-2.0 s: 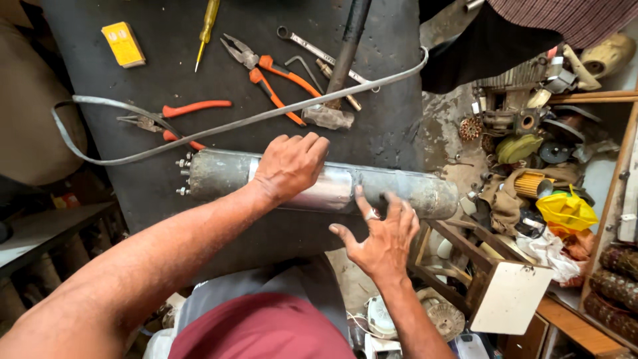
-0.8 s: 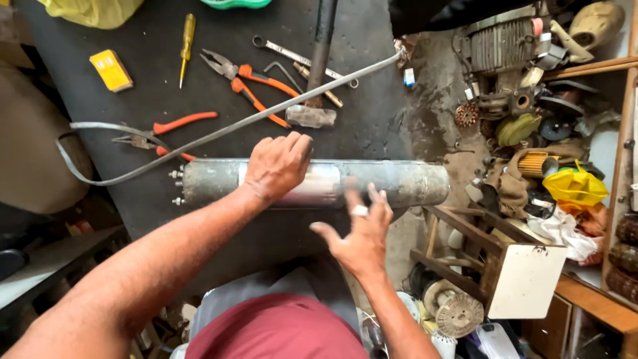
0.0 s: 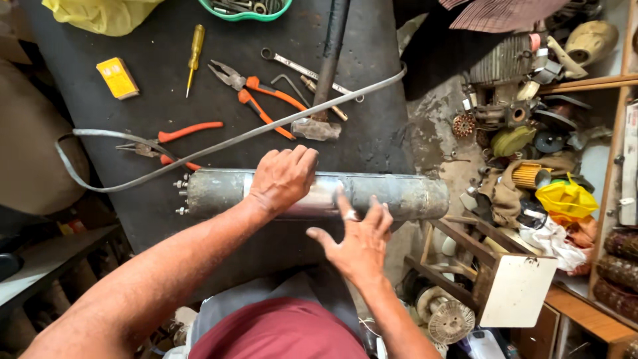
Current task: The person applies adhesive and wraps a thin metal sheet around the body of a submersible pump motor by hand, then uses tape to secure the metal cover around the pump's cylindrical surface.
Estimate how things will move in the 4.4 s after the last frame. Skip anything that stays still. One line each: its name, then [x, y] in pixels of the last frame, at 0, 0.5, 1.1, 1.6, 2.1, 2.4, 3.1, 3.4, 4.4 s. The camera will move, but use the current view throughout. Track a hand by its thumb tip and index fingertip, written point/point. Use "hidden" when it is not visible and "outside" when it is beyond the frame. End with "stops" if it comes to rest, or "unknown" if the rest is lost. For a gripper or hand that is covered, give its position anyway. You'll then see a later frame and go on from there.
grey cylindrical submersible pump motor: [316, 195] [316, 192] [316, 192] [316, 196] [316, 196] [316, 196] [305, 193] [301, 190] [309, 194]
left hand: [311, 167]/[311, 163] [309, 167]/[309, 163] [317, 166]/[313, 162] [342, 240]/[345, 228] [346, 234]/[349, 227] [300, 174]/[294, 173] [291, 164]/[286, 163] stops
right hand: [312, 233]/[345, 189] [324, 219]/[360, 178] [351, 209]/[379, 170] [350, 238]/[352, 204] [354, 223]/[365, 198] [357, 200]/[358, 183] [352, 217]/[358, 172] [345, 221]/[354, 168] [346, 235]/[354, 195]

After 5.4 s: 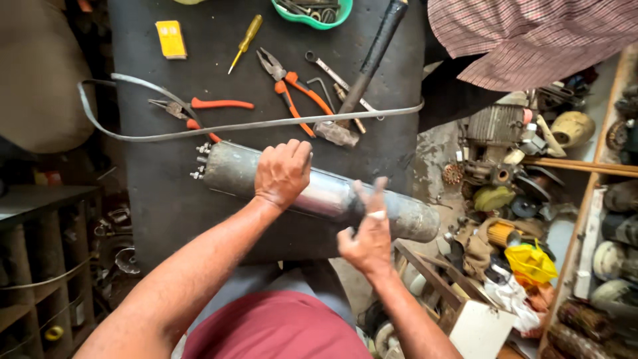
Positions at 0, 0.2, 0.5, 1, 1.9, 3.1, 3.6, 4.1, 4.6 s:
grey cylindrical submersible pump motor: [322, 193] [318, 190] [314, 190] [320, 192] [331, 179] [326, 178] stops
right hand: [345, 229]/[375, 180] [341, 229]/[370, 176] [343, 227]/[371, 173] [352, 218]/[360, 161] [376, 199]/[393, 146] [373, 221]/[368, 170] [369, 219]/[371, 160] [367, 223]/[371, 166] [369, 224]/[375, 161]

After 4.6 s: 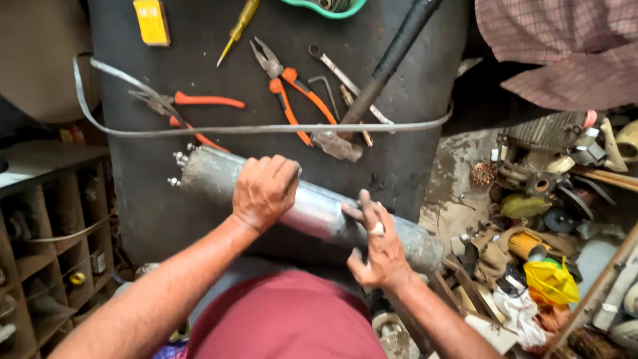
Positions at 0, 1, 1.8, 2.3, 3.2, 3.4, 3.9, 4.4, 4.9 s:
left hand: [297, 172]/[293, 173] [299, 170]/[294, 172] [300, 167]/[294, 170] [301, 169]/[296, 170] [294, 168]/[291, 169] [297, 172]/[296, 167] [288, 170]/[288, 166] [291, 164]/[288, 161] [295, 168]/[291, 168]
right hand: [360, 252]/[376, 188] [363, 236]/[386, 171] [352, 264]/[370, 209] [340, 266]/[354, 221] [321, 253]/[336, 222] [313, 257]/[338, 223] [316, 264]/[341, 234] [332, 256]/[344, 223] [369, 194]/[377, 164]

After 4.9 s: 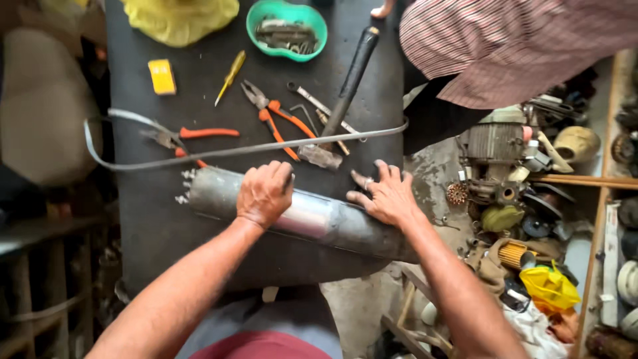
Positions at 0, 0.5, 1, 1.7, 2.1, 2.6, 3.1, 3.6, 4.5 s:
right hand: [354, 192]/[355, 169] [341, 239]/[348, 207] [315, 240]/[340, 208] [308, 250]/[333, 221] [306, 244]/[334, 215] [317, 252]/[345, 219] [317, 252]/[339, 218] [314, 262]/[335, 230] [364, 205]/[377, 178]

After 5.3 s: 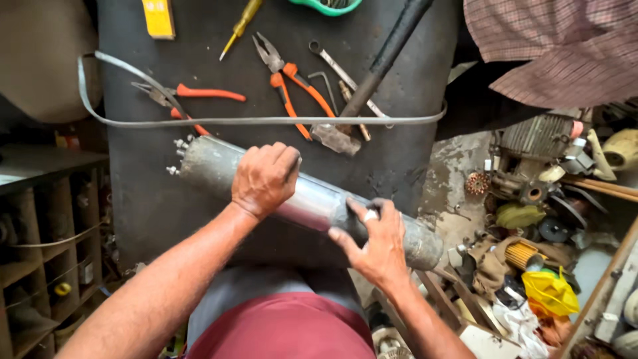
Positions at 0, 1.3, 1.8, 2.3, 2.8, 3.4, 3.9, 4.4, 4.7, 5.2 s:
grey cylindrical submersible pump motor: [311, 203] [312, 198] [311, 201] [309, 201] [310, 204] [309, 206] [304, 216] [301, 208] stops
right hand: [334, 233]/[352, 199] [354, 224]/[362, 192] [350, 235]/[363, 195] [329, 237]/[347, 191] [334, 239]/[349, 197] [321, 242]/[347, 194] [327, 226]/[346, 188] [318, 240]/[339, 196] [305, 248]/[335, 203] [286, 257]/[317, 225]

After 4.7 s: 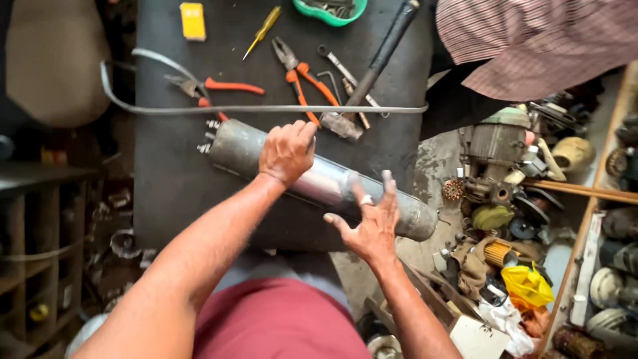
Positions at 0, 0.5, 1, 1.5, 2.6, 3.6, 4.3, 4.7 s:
grey cylindrical submersible pump motor: [323, 181] [321, 184] [325, 185] [324, 210] [324, 210] [303, 178] [297, 178] [298, 179]
left hand: [312, 138]/[315, 131] [314, 137]/[315, 133] [318, 138]/[316, 133] [253, 209]/[241, 208] [241, 276]/[244, 265] [220, 109]/[219, 98] [218, 126]/[214, 111] [217, 127]/[214, 113]
right hand: [326, 217]/[350, 177] [308, 229]/[335, 196] [320, 228]/[344, 195] [324, 237]/[337, 202] [250, 278]/[245, 271] [250, 171]/[257, 161] [254, 159]/[260, 150] [254, 158]/[257, 147]

